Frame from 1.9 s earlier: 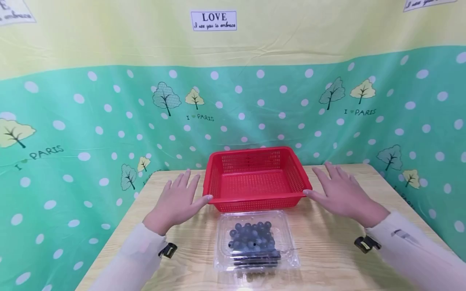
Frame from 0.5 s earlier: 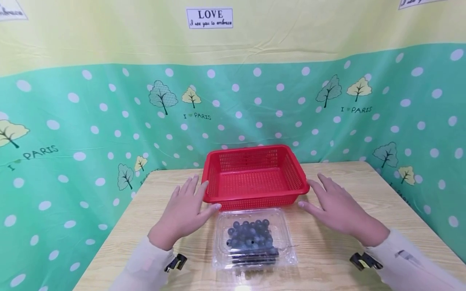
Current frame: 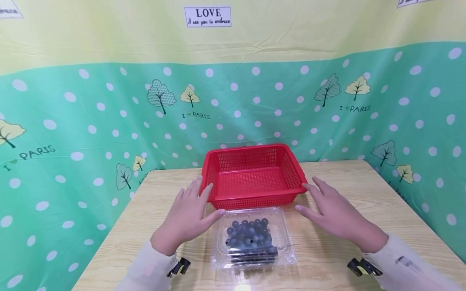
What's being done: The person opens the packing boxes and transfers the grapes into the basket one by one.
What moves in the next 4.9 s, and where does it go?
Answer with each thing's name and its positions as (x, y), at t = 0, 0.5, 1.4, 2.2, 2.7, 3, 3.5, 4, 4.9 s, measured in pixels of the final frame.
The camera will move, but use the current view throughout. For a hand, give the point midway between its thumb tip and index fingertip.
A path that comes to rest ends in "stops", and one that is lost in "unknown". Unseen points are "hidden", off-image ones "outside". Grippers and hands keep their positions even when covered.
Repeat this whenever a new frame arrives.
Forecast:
left hand: (214, 199) (218, 205) (227, 215) (241, 227) (253, 233) (258, 238) (268, 243) (280, 249) (293, 259)
right hand: (298, 198) (293, 203) (288, 223) (281, 236) (282, 240) (282, 242) (283, 245) (285, 245) (289, 260)

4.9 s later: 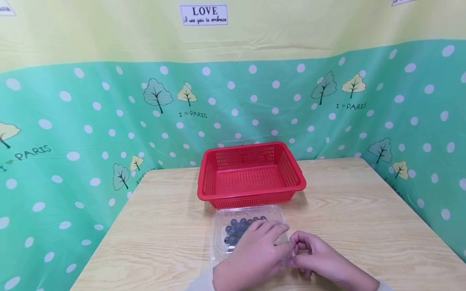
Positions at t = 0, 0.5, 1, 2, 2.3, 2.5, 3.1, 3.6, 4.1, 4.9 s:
left hand: (291, 255) (290, 258) (286, 257) (285, 258) (286, 258) (284, 257) (279, 258) (274, 257) (267, 259) (257, 260)
right hand: (287, 257) (289, 264) (286, 265) stops

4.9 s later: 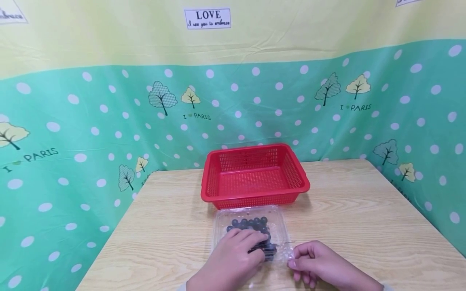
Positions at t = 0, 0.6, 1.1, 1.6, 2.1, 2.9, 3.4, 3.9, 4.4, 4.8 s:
left hand: (260, 261) (250, 261) (239, 262) (228, 263) (225, 259) (217, 256) (213, 254) stops

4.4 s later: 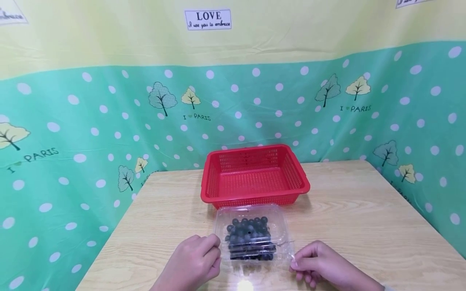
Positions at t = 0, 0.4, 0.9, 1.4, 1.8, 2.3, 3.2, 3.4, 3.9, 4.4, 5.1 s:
clear plastic clamshell box: (252, 237) (252, 237) (252, 237) (254, 234) (253, 231) (254, 230) stops
large bunch of dark grapes: (251, 242) (251, 242) (251, 242) (251, 242) (251, 242) (254, 243) (251, 242) (251, 242) (253, 241) (255, 237) (265, 231)
left hand: (216, 259) (214, 257) (213, 245) (212, 229) (214, 213) (218, 203) (216, 207) (217, 207) (220, 207) stops
right hand: (291, 271) (292, 272) (293, 263) (281, 247) (274, 243) (276, 249) (279, 247) (272, 245) (269, 239) (268, 235) (275, 228)

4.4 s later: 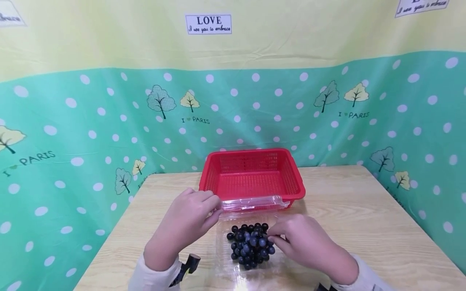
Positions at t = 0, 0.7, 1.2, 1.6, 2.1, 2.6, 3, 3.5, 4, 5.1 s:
large bunch of dark grapes: (253, 247) (262, 243) (271, 238) (276, 233) (282, 228) (291, 226) (299, 224) (305, 218) (305, 206) (305, 180)
right hand: (266, 241) (272, 235) (278, 226) (282, 222) (291, 217) (300, 213) (312, 211) (320, 205) (321, 192) (320, 168)

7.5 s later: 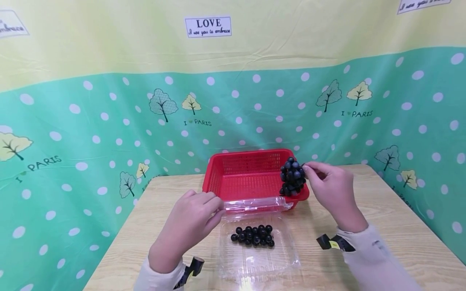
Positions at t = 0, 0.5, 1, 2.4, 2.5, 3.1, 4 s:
large bunch of dark grapes: (293, 177) (289, 180) (289, 181) (287, 184) (287, 184) (288, 183) (278, 184)
right hand: (303, 167) (299, 171) (297, 173) (294, 185) (294, 185) (297, 181) (297, 184)

